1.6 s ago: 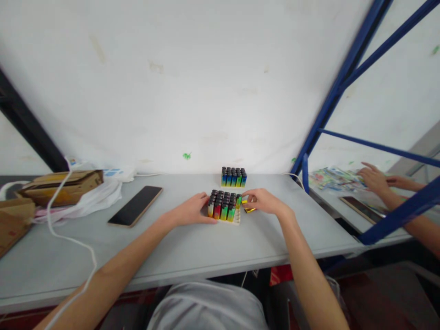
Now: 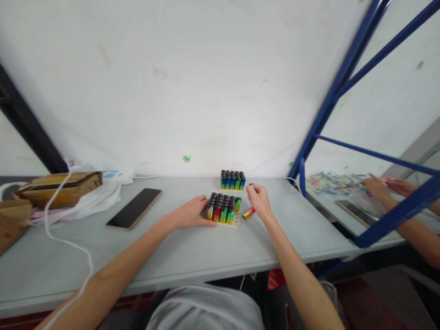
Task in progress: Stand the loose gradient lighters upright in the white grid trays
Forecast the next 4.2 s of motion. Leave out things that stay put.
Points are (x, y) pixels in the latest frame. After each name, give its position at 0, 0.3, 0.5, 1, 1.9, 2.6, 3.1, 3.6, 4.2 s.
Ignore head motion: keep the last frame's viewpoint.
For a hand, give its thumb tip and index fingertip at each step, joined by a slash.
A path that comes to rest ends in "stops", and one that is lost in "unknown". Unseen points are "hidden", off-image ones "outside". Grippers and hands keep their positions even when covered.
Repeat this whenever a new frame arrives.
orange-yellow gradient lighter: (251, 188) (247, 194) (244, 199) (238, 209) stops
red-yellow gradient lighter: (249, 213) (249, 213) (249, 213) (249, 213) (250, 207) (250, 188) (252, 189) (247, 191) (239, 209)

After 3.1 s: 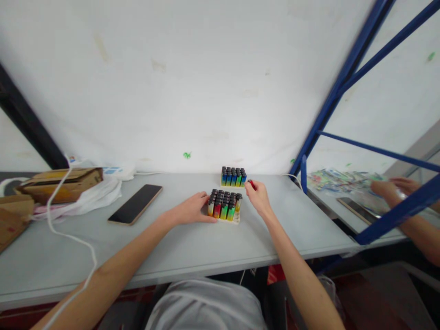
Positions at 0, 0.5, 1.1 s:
red-yellow gradient lighter: (253, 186) (248, 188) (240, 206)
right hand: (243, 181)/(249, 192) (245, 179)/(245, 187) (239, 204)/(242, 211)

